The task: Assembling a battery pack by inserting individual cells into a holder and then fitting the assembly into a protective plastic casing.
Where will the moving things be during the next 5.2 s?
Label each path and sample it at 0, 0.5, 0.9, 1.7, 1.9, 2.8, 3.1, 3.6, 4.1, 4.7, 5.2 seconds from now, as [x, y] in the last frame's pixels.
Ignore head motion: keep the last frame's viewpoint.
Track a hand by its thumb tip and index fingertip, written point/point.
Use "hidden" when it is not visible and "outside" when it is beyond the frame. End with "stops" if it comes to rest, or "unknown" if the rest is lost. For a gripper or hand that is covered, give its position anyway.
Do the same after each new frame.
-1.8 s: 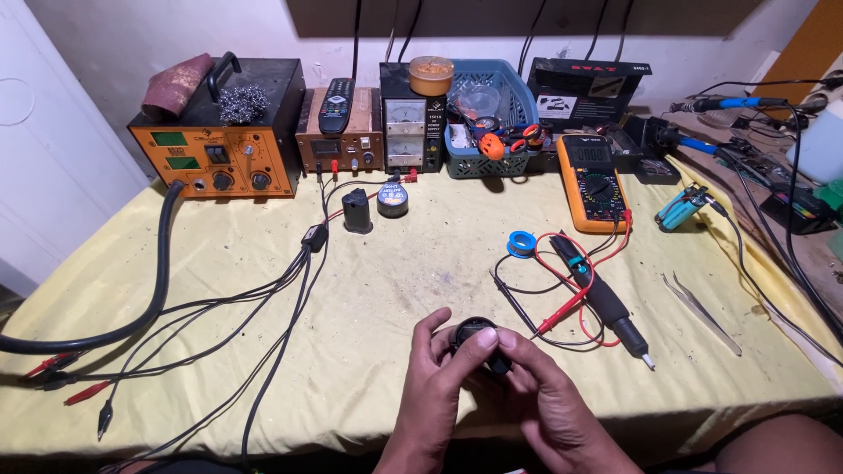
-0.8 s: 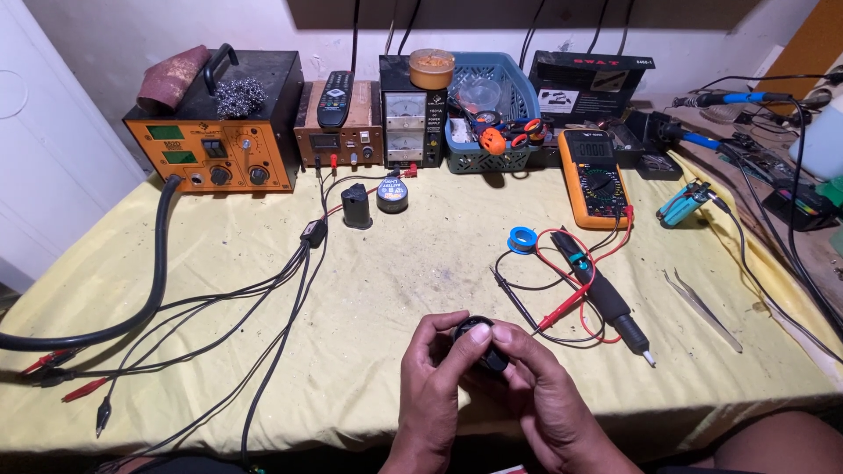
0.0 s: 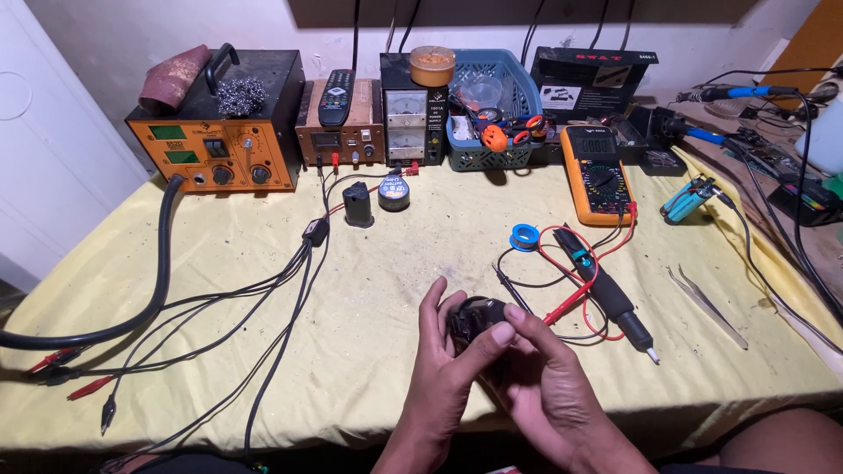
black battery pack casing with teal cells: [490, 324] [476, 338] [474, 331] [481, 329] [489, 328] [532, 345] [522, 345] [504, 344] [496, 342] [519, 337] [482, 333]
black plastic battery end cap: [465, 320] [461, 329] [458, 322] [458, 322] [462, 325] [494, 334] [489, 335] [477, 327] [471, 326] [484, 324] [453, 316]
left hand: [500, 328]/[447, 279] [490, 338]/[458, 298] [495, 338]/[477, 308] [509, 337]/[471, 293] [524, 345]/[473, 292] [538, 377]/[506, 299] [548, 357]/[482, 295] [556, 354]/[498, 313] [548, 348]/[491, 312] [475, 295]/[482, 299] [431, 282]/[451, 321]
right hand: [508, 308]/[483, 309] [486, 323]/[466, 312] [479, 326]/[456, 310] [487, 319]/[466, 309] [510, 304]/[476, 313] [567, 267]/[499, 310] [543, 271]/[478, 315] [509, 281]/[466, 315] [505, 282]/[468, 316] [519, 270]/[467, 298] [455, 333]/[462, 350]

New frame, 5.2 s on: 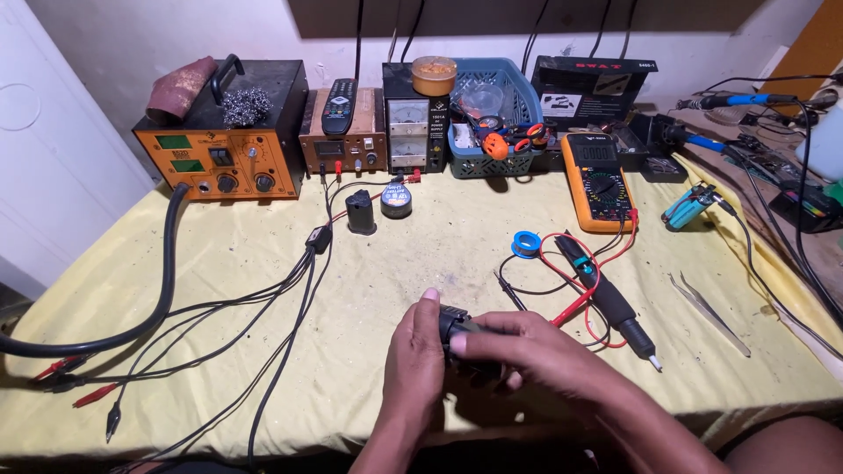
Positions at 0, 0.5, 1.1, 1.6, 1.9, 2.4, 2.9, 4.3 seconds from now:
black battery pack casing with teal cells: [479, 342] [470, 357] [463, 358] [493, 348] [475, 352] [467, 367] [485, 347] [483, 330]
black plastic battery end cap: [450, 325] [455, 343] [446, 343] [416, 312] [422, 295] [464, 307] [430, 311] [455, 321]
left hand: [429, 291]/[449, 330] [451, 317]/[448, 340] [444, 317]/[453, 336] [408, 276]/[423, 294] [412, 261]/[430, 272] [458, 270]/[478, 288] [419, 267]/[449, 278] [461, 278]/[471, 291]
right hand: [453, 343]/[460, 359] [460, 389]/[471, 378] [455, 392]/[466, 380] [473, 384]/[491, 376] [455, 395]/[468, 376] [468, 407]/[475, 388] [461, 385]/[469, 369] [463, 363]/[468, 320]

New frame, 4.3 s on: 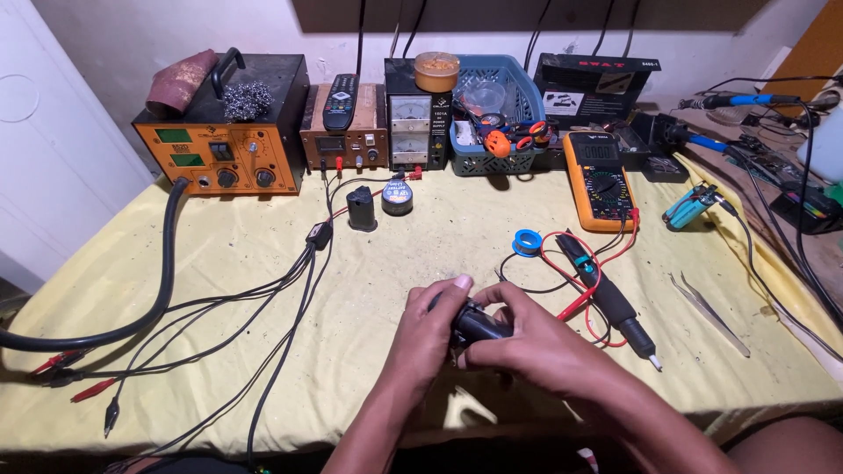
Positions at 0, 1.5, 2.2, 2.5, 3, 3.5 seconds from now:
black battery pack casing with teal cells: [483, 327] [456, 333] [439, 307] [446, 310] [456, 323] [446, 321]
black plastic battery end cap: [456, 317] [459, 307] [468, 319] [471, 320] [448, 302] [443, 295]
left hand: [462, 274]/[472, 288] [448, 300]/[470, 306] [415, 270]/[457, 293] [433, 275]/[461, 301] [467, 298]/[446, 276] [461, 277]/[424, 326]
right hand: [463, 359]/[469, 316] [462, 309]/[449, 315] [444, 346]/[458, 295] [448, 343]/[454, 306] [442, 344]/[439, 294] [454, 361]/[469, 310]

